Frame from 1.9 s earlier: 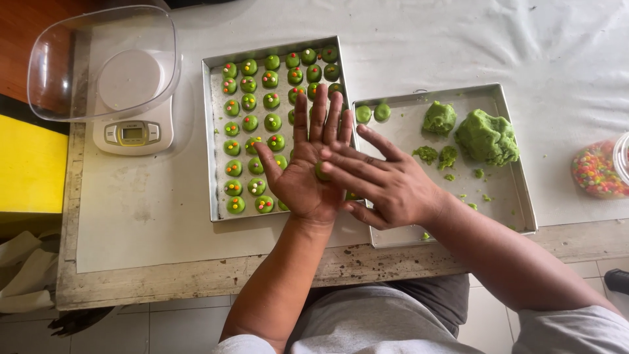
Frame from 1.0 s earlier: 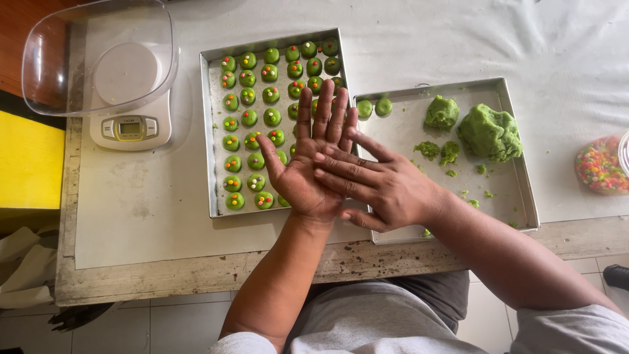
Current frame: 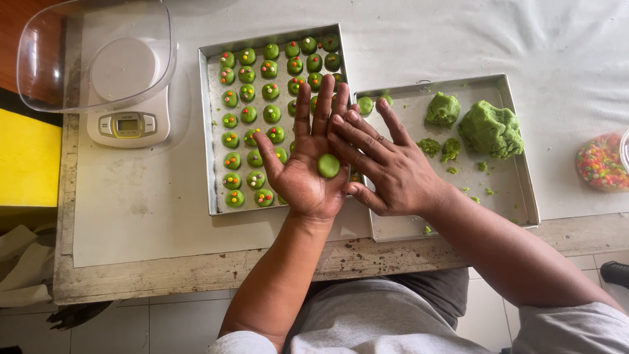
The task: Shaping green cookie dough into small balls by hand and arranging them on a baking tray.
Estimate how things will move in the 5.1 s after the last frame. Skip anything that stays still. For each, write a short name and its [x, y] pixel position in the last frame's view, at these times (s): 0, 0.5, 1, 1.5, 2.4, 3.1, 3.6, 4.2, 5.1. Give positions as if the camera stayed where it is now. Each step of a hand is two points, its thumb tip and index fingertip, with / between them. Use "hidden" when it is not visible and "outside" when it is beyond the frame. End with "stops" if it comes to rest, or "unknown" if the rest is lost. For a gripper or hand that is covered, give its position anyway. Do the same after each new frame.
small green dough ball: [328, 166] [318, 187] [332, 195] [384, 137] [403, 103] stops
medium green dough chunk: [442, 110] [442, 110] [442, 110] [442, 110] [442, 110] [442, 110] [442, 110] [449, 122] [441, 126]
left hand: [255, 133]/[305, 83] [249, 136]/[293, 89] [264, 131]/[318, 85] [249, 132]/[297, 90] [242, 137]/[287, 95] [238, 137]/[285, 96] [244, 138]/[290, 97] [247, 137]/[294, 98] [254, 137]/[305, 100]
right hand: [348, 187]/[330, 137] [346, 223]/[323, 183] [346, 212]/[322, 180] [374, 147]/[391, 123] [397, 111]/[408, 93] [415, 140]/[420, 117] [456, 129]/[436, 94] [441, 133]/[450, 102] [444, 138]/[449, 130]

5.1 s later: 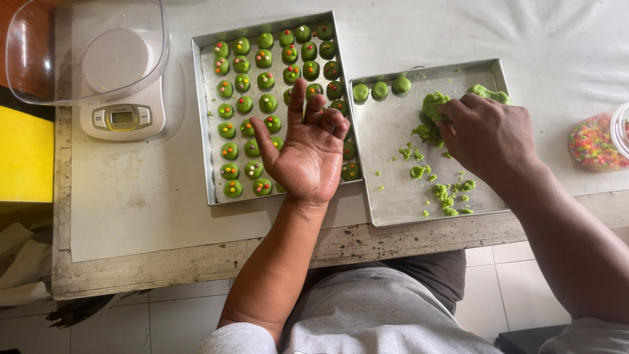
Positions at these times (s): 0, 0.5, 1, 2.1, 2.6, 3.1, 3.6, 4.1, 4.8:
small green dough ball: hidden [414, 106] [419, 147] hidden hidden [330, 146] [331, 147] [332, 147] hidden
left hand: [252, 122]/[302, 83] [374, 124]/[382, 106] [424, 156]/[423, 142] [282, 110]/[339, 72] [281, 108]/[310, 107] [292, 110]/[324, 109] [292, 111]/[325, 110] [294, 112]/[327, 111] [305, 105]/[345, 96]
right hand: [440, 121]/[445, 113] [425, 111]/[419, 100] [436, 115]/[427, 107] [350, 152]/[330, 122] [397, 150]/[386, 124] [412, 156]/[407, 156] [412, 179]/[405, 168] [424, 167]/[412, 152] [348, 155]/[335, 146]

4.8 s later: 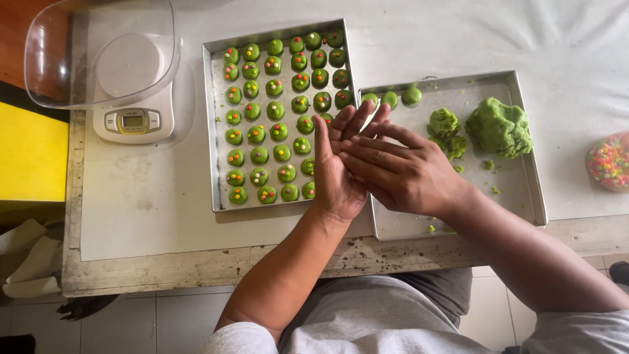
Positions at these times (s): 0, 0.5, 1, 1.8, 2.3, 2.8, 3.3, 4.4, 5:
left hand: [312, 118]/[352, 110] [302, 123]/[351, 91] [367, 136]/[361, 97] [295, 121]/[354, 87] [266, 122]/[313, 76] [308, 119]/[368, 88] [345, 145]/[390, 120] [318, 173]/[390, 144] [291, 174]/[363, 129]
right hand: [353, 172]/[340, 162] [341, 224]/[315, 166] [356, 155]/[351, 90] [338, 191]/[319, 158] [362, 200]/[335, 183] [359, 179]/[332, 137] [337, 191]/[317, 127] [318, 342]/[261, 280] [316, 304]/[271, 238]

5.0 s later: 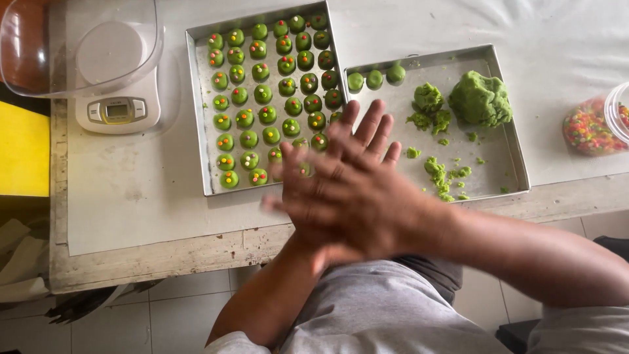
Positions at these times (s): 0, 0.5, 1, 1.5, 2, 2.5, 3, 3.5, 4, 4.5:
small green dough ball: hidden hidden hidden hidden [333, 118] [329, 122] [326, 127] [330, 129] [338, 131] [397, 60]
left hand: [283, 151]/[352, 104] [288, 140]/[331, 104] [324, 116]/[366, 63] [274, 78]/[324, 35] [269, 79]/[319, 35] [265, 82]/[317, 38] [254, 86]/[311, 30] [260, 86]/[323, 35] [270, 87]/[337, 42] [238, 98]/[295, 45]
right hand: [315, 270]/[267, 208] [334, 230]/[290, 165] [343, 202]/[294, 130] [363, 168]/[331, 118] [362, 165]/[334, 138] [346, 169]/[321, 138] [347, 164]/[342, 105] [338, 169]/[314, 138] [357, 137]/[331, 112] [395, 64]/[405, 52]

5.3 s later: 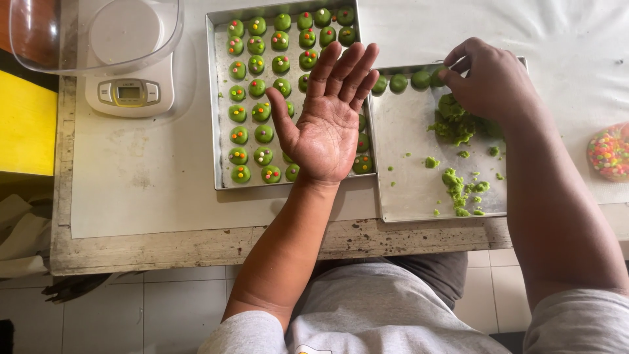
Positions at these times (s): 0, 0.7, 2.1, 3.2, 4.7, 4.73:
medium green dough chunk: [452, 107] [452, 107] [490, 133] hidden [516, 168] [516, 168]
left hand: [270, 94]/[338, 46] [273, 91]/[342, 49] [270, 96]/[336, 54] [360, 89]/[411, 79] [360, 83]/[423, 67] [362, 88]/[413, 63]
right hand: [444, 74]/[451, 69] [450, 69]/[455, 69] [477, 148]/[482, 116] [412, 128]/[399, 129] [379, 126]/[358, 81] [378, 136]/[355, 90]

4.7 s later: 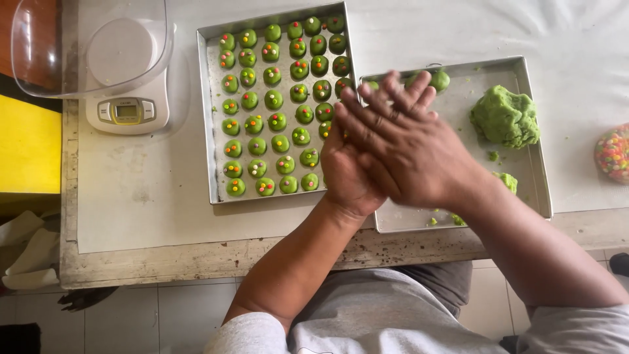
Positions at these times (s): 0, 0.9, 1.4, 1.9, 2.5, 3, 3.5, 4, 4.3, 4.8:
left hand: [350, 101]/[404, 73] [429, 137]/[426, 102] [347, 124]/[401, 101] [323, 106]/[384, 66] [368, 120]/[441, 91] [321, 127]/[399, 75] [310, 113]/[362, 78] [278, 106]/[325, 57] [272, 105]/[319, 55] [270, 104]/[320, 52]
right hand: [363, 155]/[339, 107] [369, 133]/[367, 47] [360, 147]/[371, 64] [340, 161]/[346, 89] [315, 217]/[285, 147] [313, 187]/[290, 117] [341, 179]/[313, 88] [355, 187]/[331, 144] [353, 200]/[331, 155] [353, 190]/[336, 131]

